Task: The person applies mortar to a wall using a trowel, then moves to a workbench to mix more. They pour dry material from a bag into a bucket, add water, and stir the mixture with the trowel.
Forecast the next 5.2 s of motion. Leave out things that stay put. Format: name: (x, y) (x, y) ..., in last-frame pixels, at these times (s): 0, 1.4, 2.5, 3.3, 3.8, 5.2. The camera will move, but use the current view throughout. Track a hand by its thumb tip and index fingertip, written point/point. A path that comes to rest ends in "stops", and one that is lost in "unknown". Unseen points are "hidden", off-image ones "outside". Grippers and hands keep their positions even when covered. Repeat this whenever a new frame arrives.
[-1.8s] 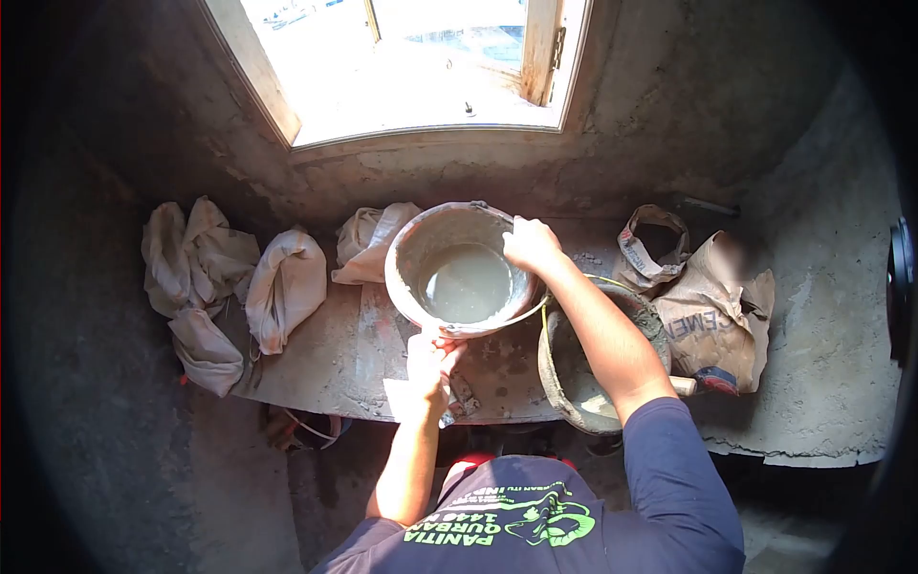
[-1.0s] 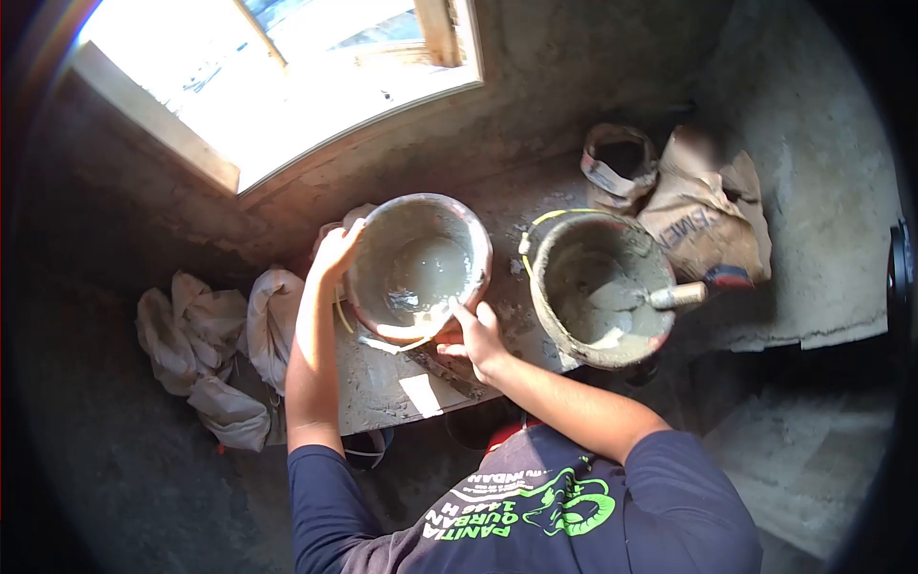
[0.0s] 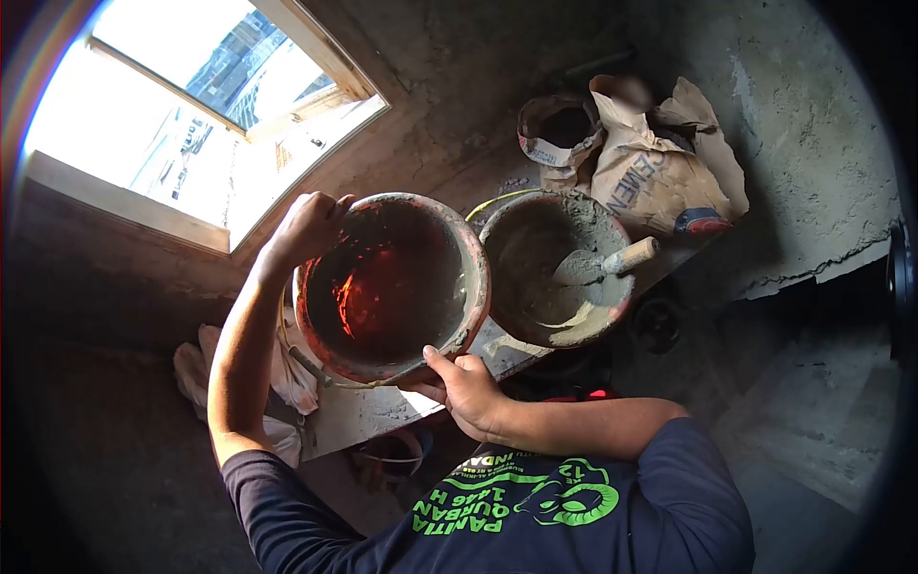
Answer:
orange water bucket with pale handle: (392, 288) (420, 273) (409, 274) (387, 279) stops
mortar bucket with yellow handle: (555, 270) (555, 270) (555, 270) (555, 270) (551, 275) (575, 260)
left hand: (354, 197)/(327, 228) (408, 167)/(372, 187) (367, 185)/(354, 199) (318, 242)/(307, 248) (470, 289)/(495, 285) (495, 239)/(515, 241)

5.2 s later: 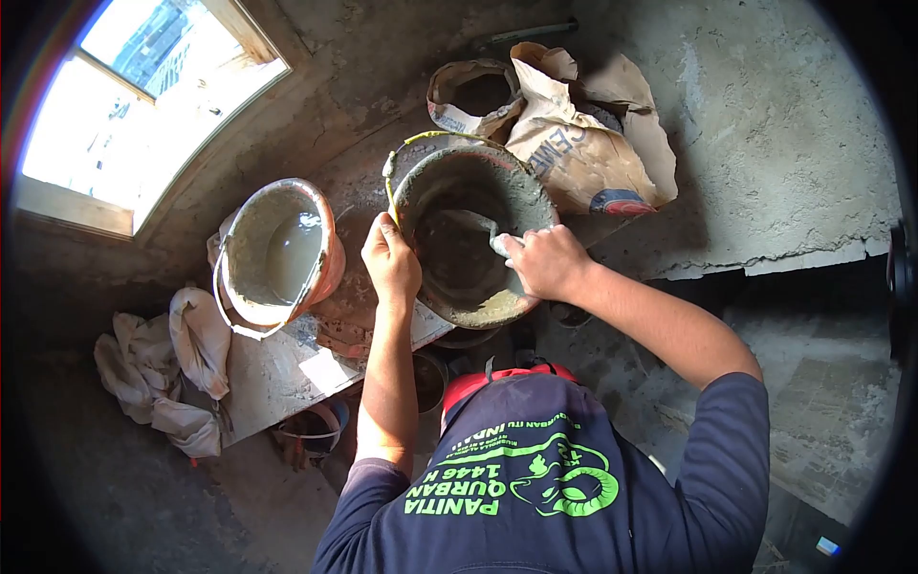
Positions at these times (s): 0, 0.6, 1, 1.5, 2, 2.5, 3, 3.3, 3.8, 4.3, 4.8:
wooden-handled trowel: (492, 237) (510, 275) (504, 191) (531, 231) (519, 290) (527, 268) (506, 253) (523, 258) (530, 237) (518, 289) (513, 282)
left hand: (385, 215)/(408, 217) (389, 212)/(405, 215) (393, 207)/(409, 210) (388, 199)/(402, 213) (389, 211)/(396, 232) (391, 215)/(405, 224) (405, 205)/(415, 218) (382, 210)/(398, 219) (395, 204)/(406, 222) (390, 217)/(400, 237) (386, 225)/(401, 242)
right hand: (515, 264)/(516, 248) (542, 291)/(536, 274) (531, 225)/(530, 216) (543, 228)/(544, 217) (536, 281)/(530, 288) (560, 265)/(546, 279) (527, 281)/(528, 252) (556, 282)/(552, 262) (546, 257)/(547, 244) (524, 292)/(518, 295) (532, 298)/(519, 275)

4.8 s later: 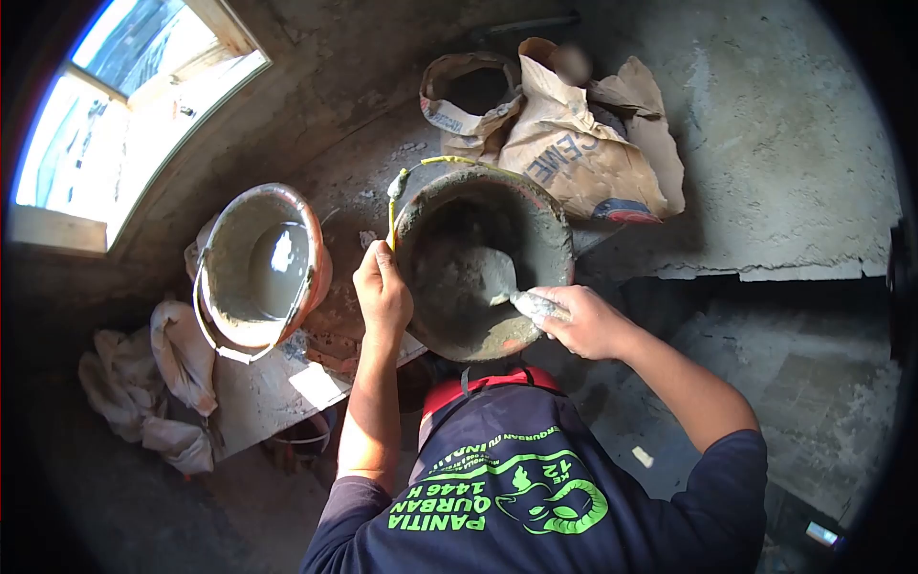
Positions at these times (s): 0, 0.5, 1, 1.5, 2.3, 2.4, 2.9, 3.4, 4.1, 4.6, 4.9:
orange water bucket with pale handle: (264, 267) (264, 267) (264, 267) (257, 275) (282, 301) (285, 299) (297, 292) (280, 287) (259, 278) stops
mortar bucket with yellow handle: (482, 263) (444, 250) stops
wooden-handled trowel: (515, 296) (512, 247) (513, 248) (513, 248) (513, 248) (513, 248) (513, 248) (513, 248) (513, 248) (499, 249) (489, 228)
left hand: (383, 241)/(398, 258) (338, 277)/(365, 273) (170, 309)/(169, 312) (188, 253)/(200, 279) (187, 211)/(176, 248) (193, 207)/(175, 244) (209, 187)/(182, 226) (161, 227)/(167, 270) (192, 270)/(204, 291) (342, 287)/(351, 282) (337, 246)/(363, 249)
right hand: (540, 318)/(525, 291) (556, 290)/(539, 261) (349, 387)/(340, 352) (284, 312)/(295, 306) (352, 372)/(338, 384) (357, 372)/(343, 386) (369, 372)/(358, 383) (351, 377)/(340, 380) (290, 326)/(296, 315) (518, 270)/(523, 221) (522, 251)/(521, 236)

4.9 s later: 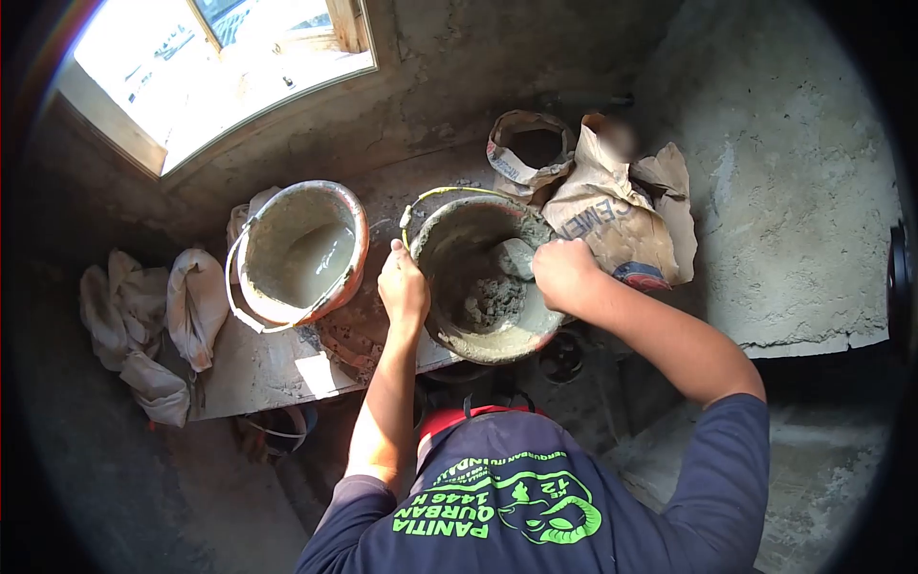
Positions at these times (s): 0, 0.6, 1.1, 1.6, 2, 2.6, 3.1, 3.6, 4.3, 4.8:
mortar bucket with yellow handle: (488, 278) (508, 286) (511, 289) (510, 295) (519, 296) (528, 298) (529, 298) (523, 289) (528, 298) (530, 297)
wooden-handled trowel: (526, 264) (513, 305) (537, 260) (552, 311) (541, 339) (528, 343) (561, 330) (531, 316) (558, 265) (569, 303)
left hand: (399, 241)/(416, 252) (440, 239)/(438, 264) (452, 245)/(446, 269) (447, 244)/(441, 267) (455, 247)/(454, 268) (462, 249)/(455, 274) (466, 247)/(457, 272) (468, 239)/(460, 268) (476, 257)/(468, 284) (482, 240)/(471, 268)
right hand: (553, 286)/(553, 274) (534, 330)/(536, 316) (552, 292)/(558, 284) (563, 321)/(567, 312) (555, 343)/(551, 354) (552, 342)/(541, 359) (577, 348)/(580, 320) (555, 348)/(547, 322) (580, 308)/(576, 287) (586, 311)/(585, 304)

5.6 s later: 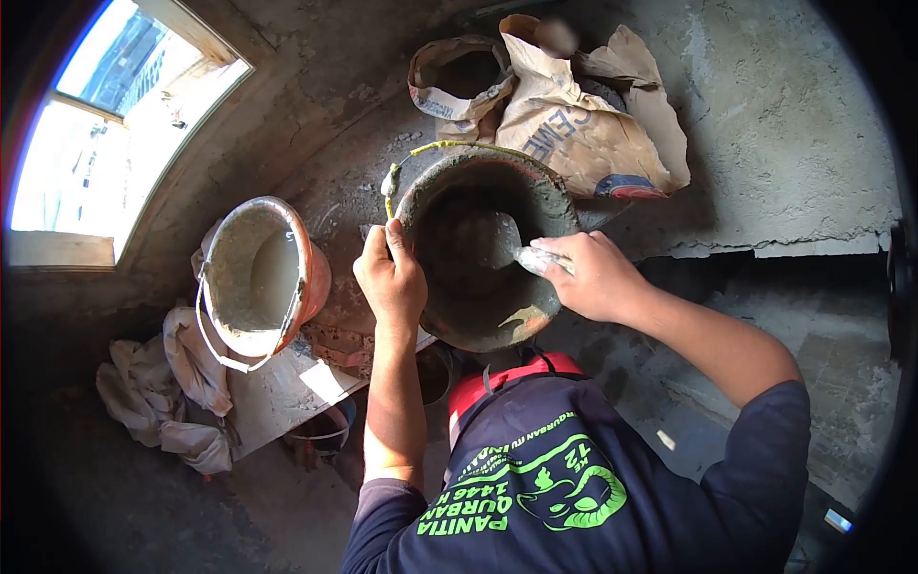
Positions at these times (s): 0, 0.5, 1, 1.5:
wooden-handled trowel: (521, 254) (520, 207) (510, 294) (524, 199)
left hand: (394, 223)/(398, 253) (407, 224)/(408, 257) (399, 213)/(403, 246) (421, 225)/(418, 257)
right hand: (545, 258)/(538, 245) (547, 254)/(544, 236) (537, 325)/(531, 307) (550, 240)/(548, 223)

